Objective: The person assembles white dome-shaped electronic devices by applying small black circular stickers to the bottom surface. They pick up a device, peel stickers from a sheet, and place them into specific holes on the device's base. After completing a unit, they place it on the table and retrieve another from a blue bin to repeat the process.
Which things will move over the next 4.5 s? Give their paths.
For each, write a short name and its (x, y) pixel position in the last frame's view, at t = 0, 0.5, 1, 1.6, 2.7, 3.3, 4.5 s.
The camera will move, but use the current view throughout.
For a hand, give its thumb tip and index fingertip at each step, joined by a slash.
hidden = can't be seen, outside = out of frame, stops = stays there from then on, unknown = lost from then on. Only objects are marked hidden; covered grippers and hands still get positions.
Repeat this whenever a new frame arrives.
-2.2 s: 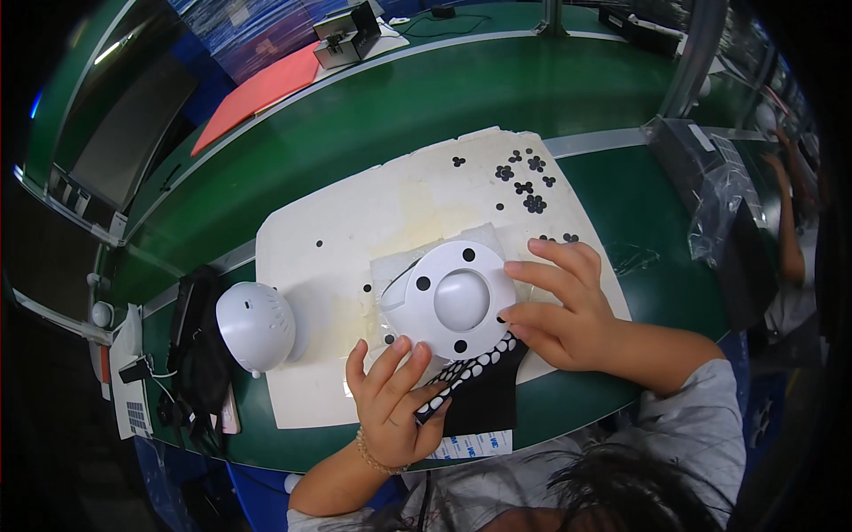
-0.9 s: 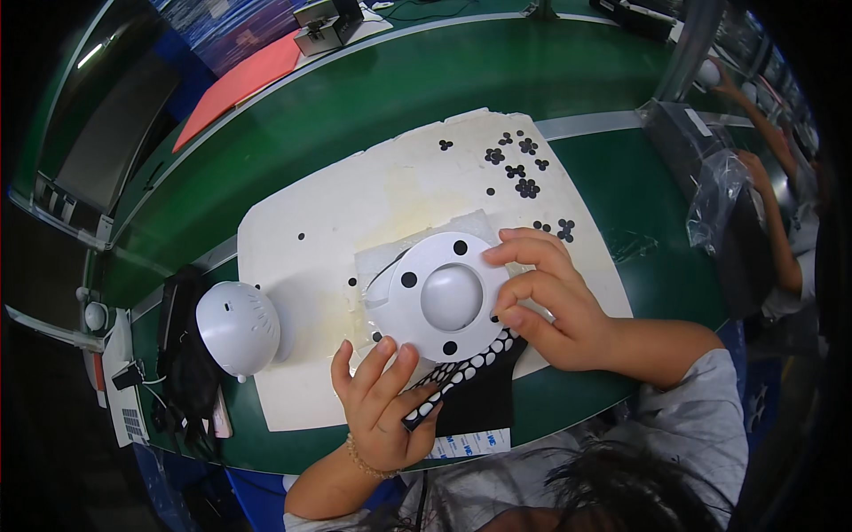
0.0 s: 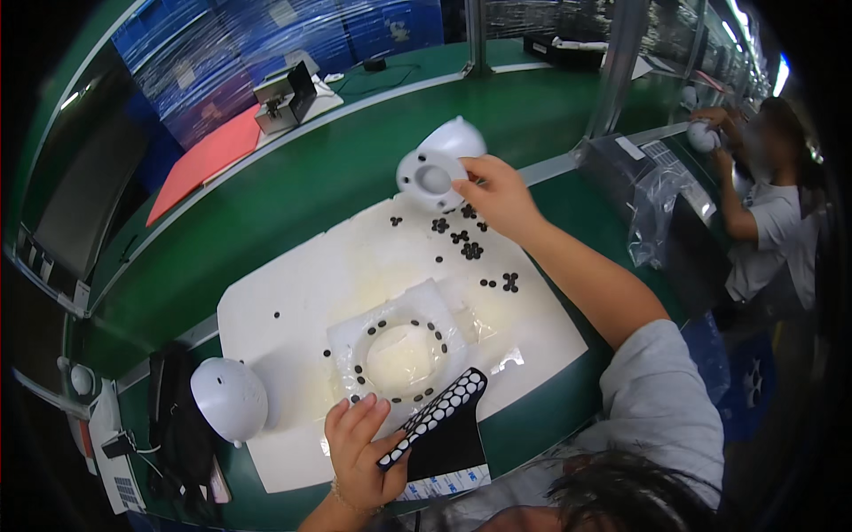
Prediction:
white dome-shaped device: (442, 162) (594, 132) stops
white dome-shaped device: (230, 400) (230, 400) (230, 375) (393, 359) (401, 354) (401, 354) (407, 363)
black sticker sheet: (442, 436) (462, 439) (475, 445) (426, 445) (421, 454) (420, 447) (444, 441)
left hand: (405, 447)/(401, 435) (442, 487)/(440, 458) (448, 479)/(466, 458) (401, 449)/(391, 433) (404, 446)/(392, 441) (412, 449)/(402, 440) (418, 451)/(418, 437)
right hand: (467, 186)/(458, 174) (357, 319)/(350, 312) (282, 400)/(272, 387) (445, 333)/(435, 300) (470, 425)/(445, 440) (464, 461)/(426, 466) (436, 327)/(398, 288)

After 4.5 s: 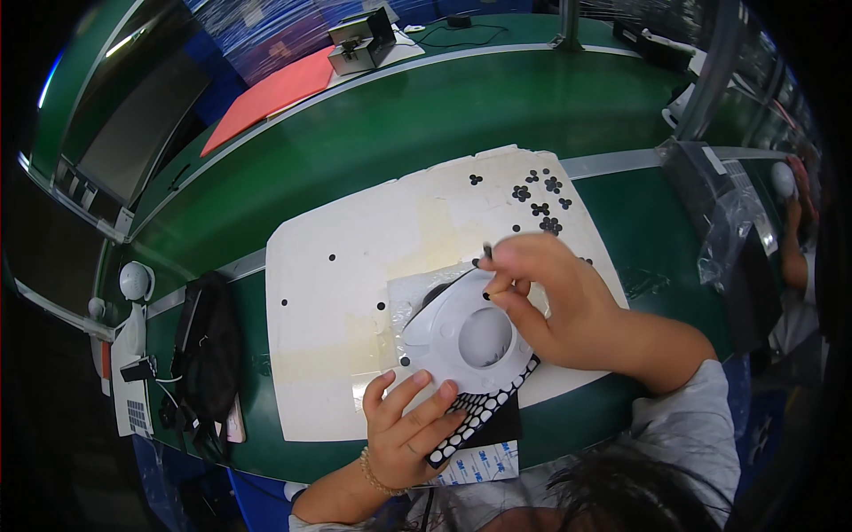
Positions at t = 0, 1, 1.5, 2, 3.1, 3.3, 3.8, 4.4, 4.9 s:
white dome-shaped device: (466, 335) (455, 333) (463, 330) (465, 329) (469, 331) (468, 331) (510, 150) (596, 103) (596, 103)
black sticker sheet: (482, 423) (476, 430) (478, 429) (478, 430) (484, 427) (484, 426) (469, 430) (460, 411) (459, 411)
left hand: (453, 428)/(457, 415) (452, 423)/(461, 411) (445, 423)/(458, 408) (454, 420)/(457, 407) (460, 420)/(453, 413) (459, 419)/(452, 411) (464, 412)/(460, 404) (435, 379)/(432, 363) (424, 379)/(413, 358)
right hand: (508, 302)/(483, 253) (498, 355)/(479, 335) (499, 378)/(499, 372) (509, 388)/(505, 369) (530, 350)/(529, 336) (541, 346)/(540, 316) (550, 154)/(538, 150) (542, 181)/(534, 162) (484, 356)/(470, 330)

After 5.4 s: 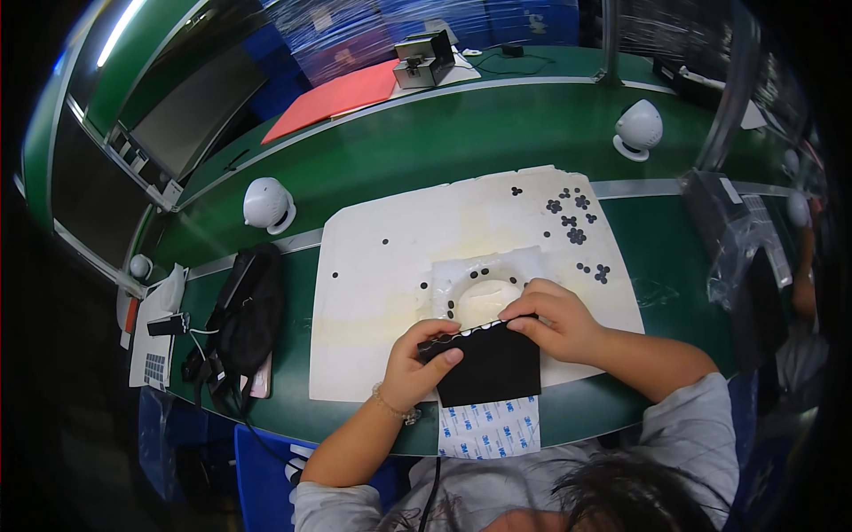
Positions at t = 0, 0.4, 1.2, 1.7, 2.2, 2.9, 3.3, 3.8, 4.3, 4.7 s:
white dome-shaped device: (268, 205) (268, 205) (268, 205) (327, 166) (494, 289) stops
black sticker sheet: (487, 380) (488, 376) (373, 401) (387, 376) (500, 413) (499, 417) (496, 412) (499, 406) (500, 401) (497, 413)
left hand: (456, 345)/(455, 329) (449, 343)/(447, 337) (314, 363)/(343, 356) (344, 328)/(357, 325) (488, 387)/(486, 376) (487, 375)/(492, 359) (487, 376)/(487, 366) (501, 377)/(486, 365) (480, 366)/(477, 360) (484, 371)/(480, 367)
right hand: (514, 328)/(505, 317) (519, 318)/(513, 301) (338, 258)/(342, 244) (340, 186)/(345, 174) (531, 248)/(521, 244) (507, 391)/(495, 383) (498, 378)/(491, 365) (508, 367)/(494, 347) (511, 357)/(500, 340) (505, 395)/(486, 378)

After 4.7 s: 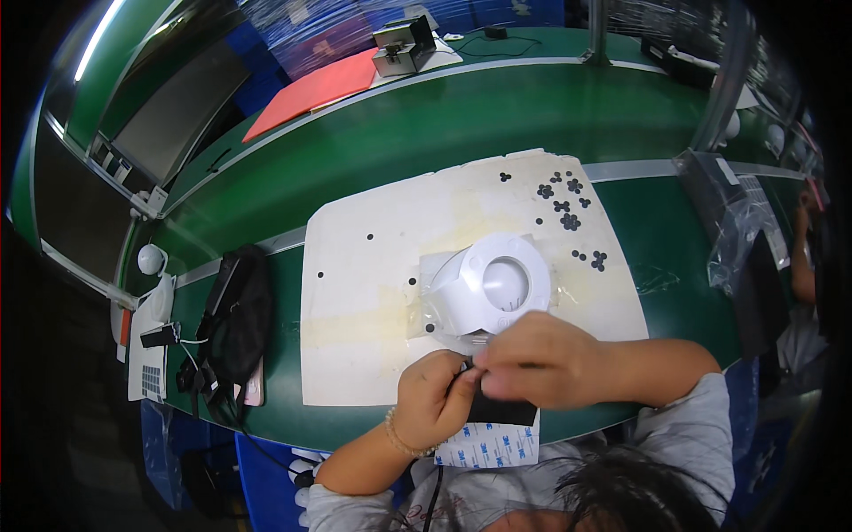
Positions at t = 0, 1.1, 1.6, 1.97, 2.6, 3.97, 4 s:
white dome-shaped device: (490, 283) (490, 279) (473, 280) (471, 284) (480, 286) (492, 284) (493, 284)
black sticker sheet: (493, 418) (514, 378) (510, 386) (510, 387) (508, 393) (514, 385) (514, 385)
right hand: (500, 400)/(479, 386) (527, 269)/(513, 235) (494, 283)/(475, 223) (494, 285)/(470, 237) (520, 337)/(519, 330) (546, 307)/(546, 300) (547, 307)/(546, 301)

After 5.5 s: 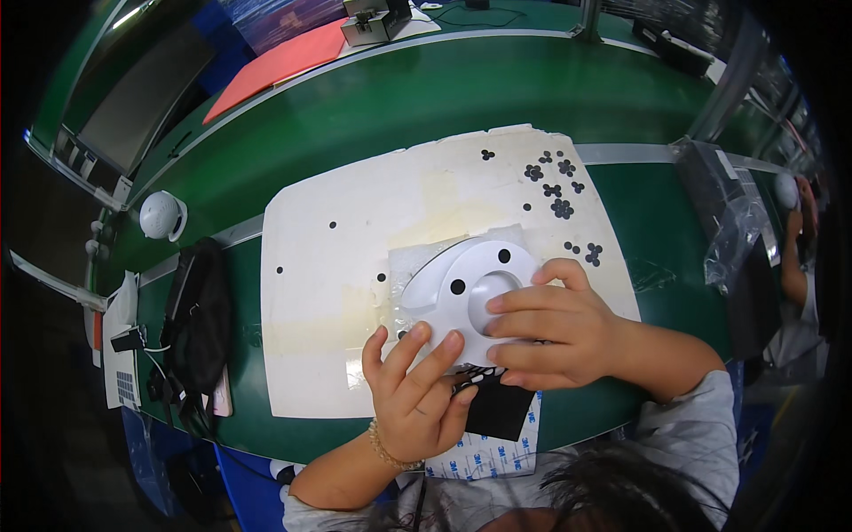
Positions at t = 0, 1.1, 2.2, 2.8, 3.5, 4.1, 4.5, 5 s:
white dome-shaped device: (471, 295) (537, 96) hidden (716, 111) stops
white dome-shaped device: (162, 215) (162, 215) (199, 189) (322, 250) (473, 312) stops
black sticker sheet: (494, 418) (483, 403) (304, 411) (297, 432) (474, 407) (460, 407) (456, 421) (475, 405)
left hand: (467, 384)/(453, 381) (454, 360)/(452, 347) (279, 384)/(276, 375) (265, 415)/(262, 408) (434, 373)/(427, 360) (415, 380)/(405, 371) (428, 391)/(423, 377) (444, 406)/(451, 388)
right hand: (506, 375)/(499, 356) (557, 110)/(552, 104) (212, 225)/(218, 213) (364, 159)/(375, 175) (537, 362)/(533, 316) (533, 353)/(521, 333) (502, 402)/(478, 404) (518, 267)/(517, 184)

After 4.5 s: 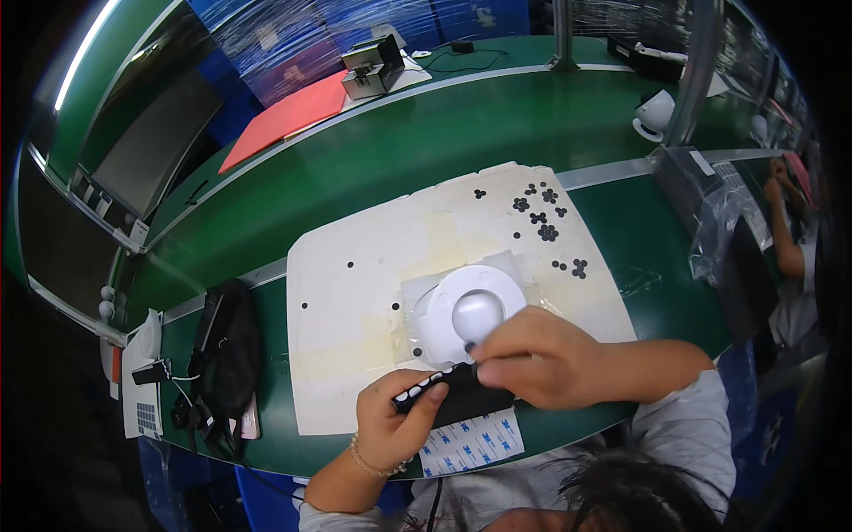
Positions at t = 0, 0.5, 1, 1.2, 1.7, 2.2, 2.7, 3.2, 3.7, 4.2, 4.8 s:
white dome-shaped device: (469, 313) (465, 314) (460, 310) (455, 310) (446, 317) (451, 310) (451, 311) (458, 311) (459, 310) (461, 307) (510, 158)
black sticker sheet: (466, 410) (484, 402) (483, 404) (482, 403) (480, 407) (481, 408) (480, 412) (480, 412) (483, 405) (486, 405) (456, 385)
left hand: (441, 390)/(437, 378) (458, 406)/(461, 387) (450, 407)/(458, 385) (451, 408)/(459, 383) (457, 406)/(463, 388) (458, 400)/(461, 384) (459, 403)/(461, 385) (461, 400)/(460, 385) (461, 396)/(457, 386) (454, 397)/(456, 382) (434, 341)/(429, 324)
right hand: (503, 388)/(478, 380) (505, 277)/(495, 211) (507, 292)/(481, 253) (500, 286)/(478, 234) (467, 302)/(438, 232) (493, 342)/(484, 327) (488, 357)/(489, 353) (504, 377)/(494, 360) (524, 334)/(524, 325) (534, 343)/(530, 324) (548, 161)/(540, 156)

